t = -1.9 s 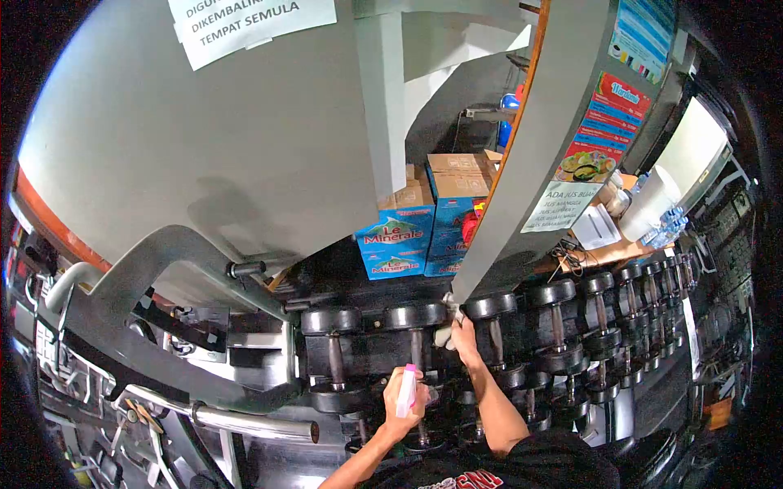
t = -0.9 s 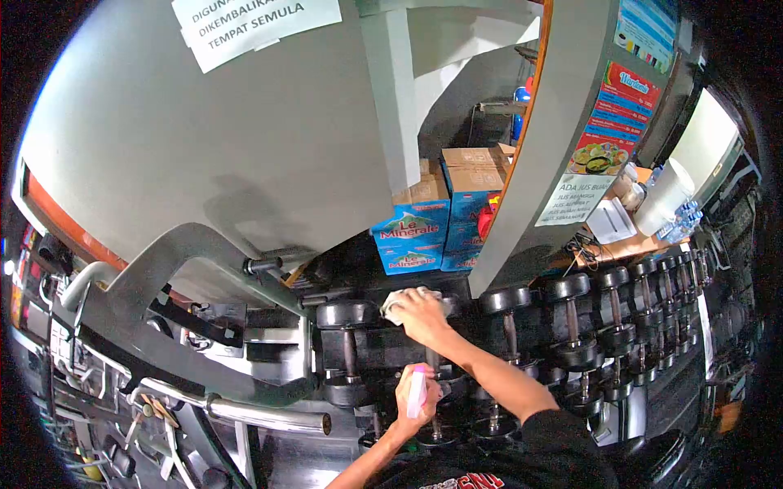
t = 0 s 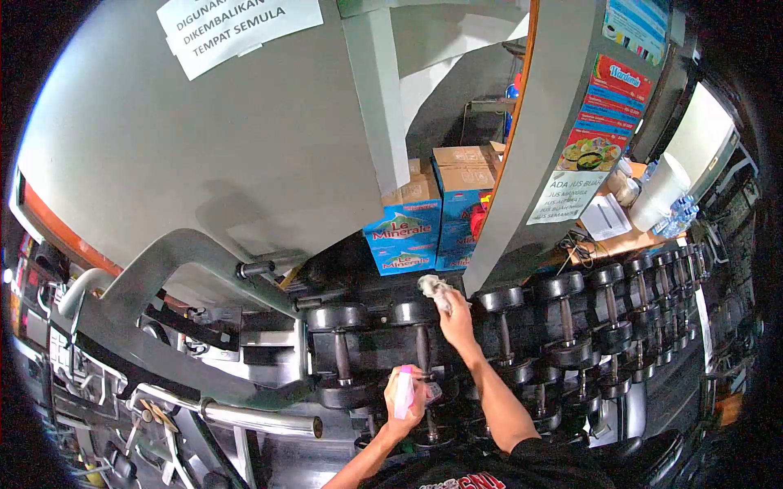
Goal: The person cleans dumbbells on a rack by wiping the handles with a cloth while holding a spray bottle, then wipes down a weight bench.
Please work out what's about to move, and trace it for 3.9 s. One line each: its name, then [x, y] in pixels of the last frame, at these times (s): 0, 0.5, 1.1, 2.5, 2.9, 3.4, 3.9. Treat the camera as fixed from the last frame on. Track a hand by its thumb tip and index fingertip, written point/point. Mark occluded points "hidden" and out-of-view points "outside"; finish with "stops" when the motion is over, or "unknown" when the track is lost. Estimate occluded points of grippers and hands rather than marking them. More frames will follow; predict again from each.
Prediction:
spray bottle with pink and white nozzle: [411, 392] [429, 408] [420, 396] [402, 411] [360, 447] [352, 456] [362, 443]
light gray cleaning cloth: [434, 291] [443, 295] [409, 292] [452, 338] [438, 319] [388, 328] [421, 355]
left hand: [422, 380]/[420, 377] [440, 393]/[438, 388] [434, 387]/[431, 374] [418, 402]/[413, 399] [375, 441]/[373, 437] [369, 450]/[370, 447] [378, 437]/[377, 432]
right hand: [441, 300]/[445, 288] [423, 289]/[433, 287] [409, 293]/[414, 290] [470, 326]/[461, 320] [440, 317]/[438, 308] [393, 317]/[380, 311] [433, 348]/[419, 339]

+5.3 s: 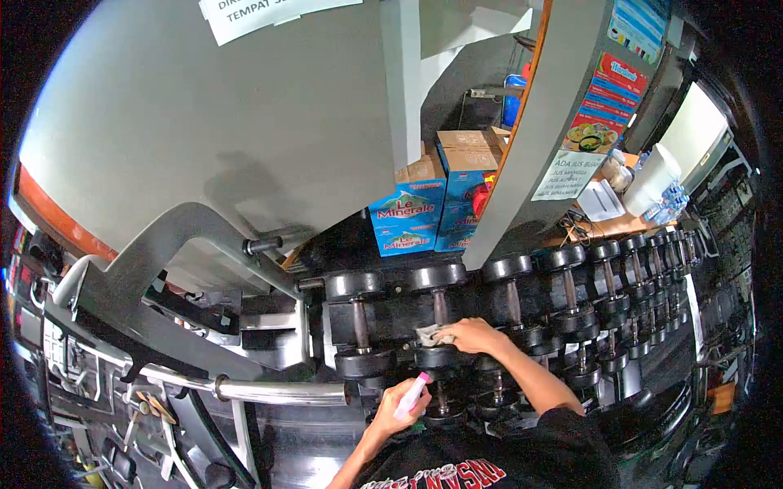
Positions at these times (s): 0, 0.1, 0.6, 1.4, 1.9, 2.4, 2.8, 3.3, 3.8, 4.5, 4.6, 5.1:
spray bottle with pink and white nozzle: [411, 400] [409, 401] [407, 397] [403, 395] [398, 403] [392, 405] [387, 409] [398, 406] [385, 412] [371, 432] [379, 432] [386, 424]
light gray cleaning cloth: [432, 335] [446, 331] [438, 335] [407, 328] [411, 341] [457, 333] [424, 341] [422, 342] [449, 348] [409, 348] [414, 354] [471, 366]
left hand: [426, 395]/[428, 383] [424, 395]/[425, 384] [422, 393]/[424, 381] [417, 390]/[416, 386] [413, 399]/[411, 394] [407, 402]/[407, 394] [402, 405]/[401, 401] [414, 405]/[414, 396] [400, 412]/[399, 407] [386, 432]/[387, 424] [391, 433]/[392, 426] [402, 428]/[403, 421]
right hand: [458, 336]/[441, 335] [462, 330]/[448, 326] [457, 331]/[449, 326] [417, 335]/[411, 328] [420, 340]/[424, 338] [448, 331]/[454, 324] [432, 337]/[434, 333] [438, 343]/[433, 335] [453, 362]/[447, 355] [413, 375]/[414, 367] [423, 378]/[415, 367] [477, 354]/[477, 342]

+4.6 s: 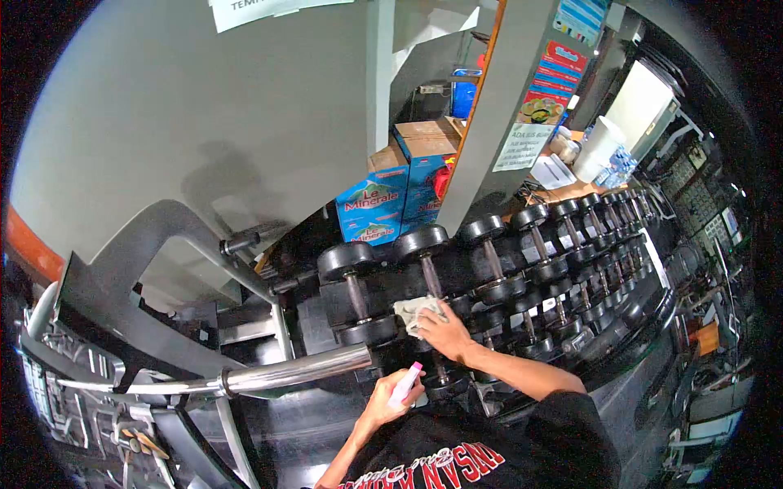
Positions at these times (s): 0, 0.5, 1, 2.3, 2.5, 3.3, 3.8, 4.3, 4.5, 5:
light gray cleaning cloth: [416, 313] [465, 324] [444, 310] [420, 315] [418, 304] [453, 296] [445, 330] [441, 344] [439, 338] [447, 341]
right hand: [429, 334]/[419, 326] [469, 311]/[466, 301] [450, 316]/[456, 296] [427, 320]/[417, 313] [413, 330]/[409, 325] [472, 307]/[466, 291] [454, 317]/[450, 315] [459, 334]/[446, 331] [447, 324]/[447, 328] [473, 327]/[459, 328]

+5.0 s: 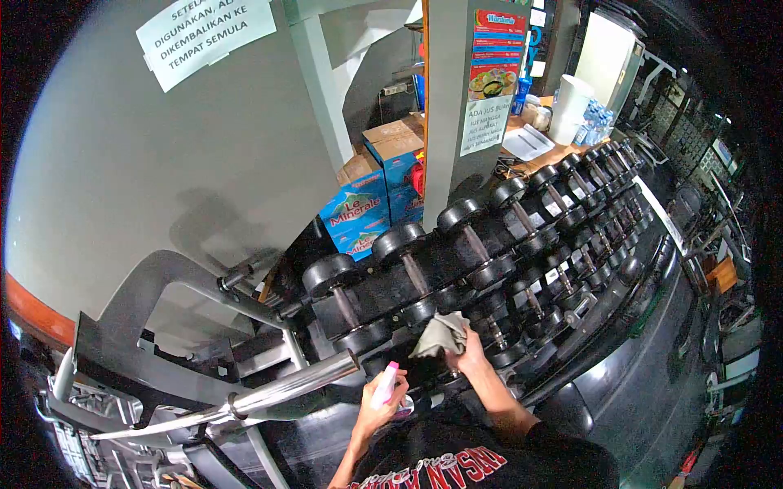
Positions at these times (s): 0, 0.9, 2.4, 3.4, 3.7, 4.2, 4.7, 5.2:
spray bottle with pink and white nozzle: [389, 389] [381, 397] [495, 469] [437, 408] [434, 406] [433, 399] [441, 397] [443, 400]
light gray cleaning cloth: [440, 335] [448, 314] [524, 400] [404, 332] [407, 340] [450, 321] [455, 322] [407, 345]
left hand: [405, 383]/[403, 374] [394, 392]/[393, 382] [509, 464]/[498, 457] [445, 402]/[442, 399] [442, 400]/[437, 397] [442, 393]/[438, 389] [449, 390]/[444, 387] [452, 393]/[446, 390]
right hand: [464, 316]/[450, 319] [469, 303]/[462, 301] [535, 395]/[525, 382] [416, 348]/[405, 344] [414, 355]/[407, 350] [452, 324]/[454, 315] [460, 316]/[455, 316] [410, 352]/[406, 346]

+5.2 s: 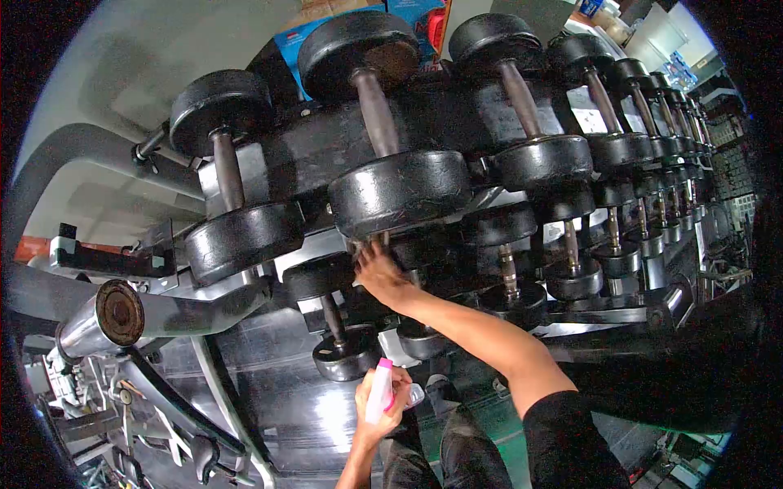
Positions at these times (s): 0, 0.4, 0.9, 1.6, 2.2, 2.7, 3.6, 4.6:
spray bottle with pink and white nozzle: [387, 392] [385, 392] [368, 383] [370, 384] [369, 402] [378, 415] [372, 434] [358, 438]
light gray cleaning cloth: [361, 259] [366, 268] [455, 231] hidden hidden hidden [452, 283] [372, 291]
left hand: [406, 382]/[397, 375] [404, 385]/[395, 378] [393, 375]/[382, 367] [393, 375]/[382, 366] [392, 394]/[377, 386] [402, 406]/[389, 402] [394, 427]/[381, 421] [382, 432]/[370, 424]
right hand: [363, 272]/[360, 259] [381, 268]/[370, 260] [456, 223]/[453, 232] [412, 209]/[416, 202] [393, 199]/[404, 187] [401, 214]/[402, 192] [457, 275]/[463, 274] [385, 280]/[373, 276]

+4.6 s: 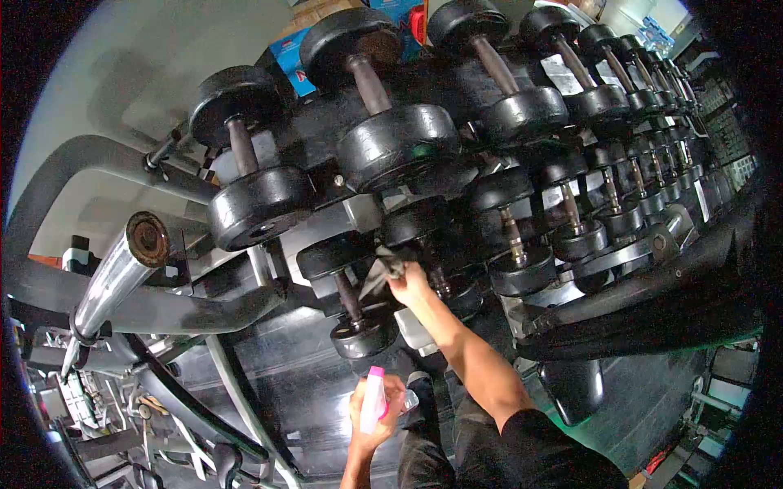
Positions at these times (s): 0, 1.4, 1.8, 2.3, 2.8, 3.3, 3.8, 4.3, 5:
spray bottle with pink and white nozzle: [379, 400] [422, 383] [405, 383] [396, 389] [395, 386] [384, 395] [392, 395] [402, 390] [421, 392]
light gray cleaning cloth: [384, 269] [429, 281] [396, 263] [441, 278] [431, 284] [396, 300] [415, 302] [457, 269] [398, 297]
left hand: [403, 392]/[390, 383] [437, 370]/[435, 361] [419, 371]/[415, 363] [409, 375]/[407, 368] [410, 373]/[407, 365] [400, 379]/[395, 371] [408, 383]/[406, 374] [419, 382]/[416, 372] [435, 378]/[432, 370]
right hand: [395, 257]/[384, 254] [434, 296]/[424, 280] [431, 274]/[407, 268] [462, 274]/[453, 259] [446, 293]/[426, 283] [413, 296]/[402, 287] [433, 294]/[419, 287] [461, 278]/[449, 273] [401, 309]/[393, 294]

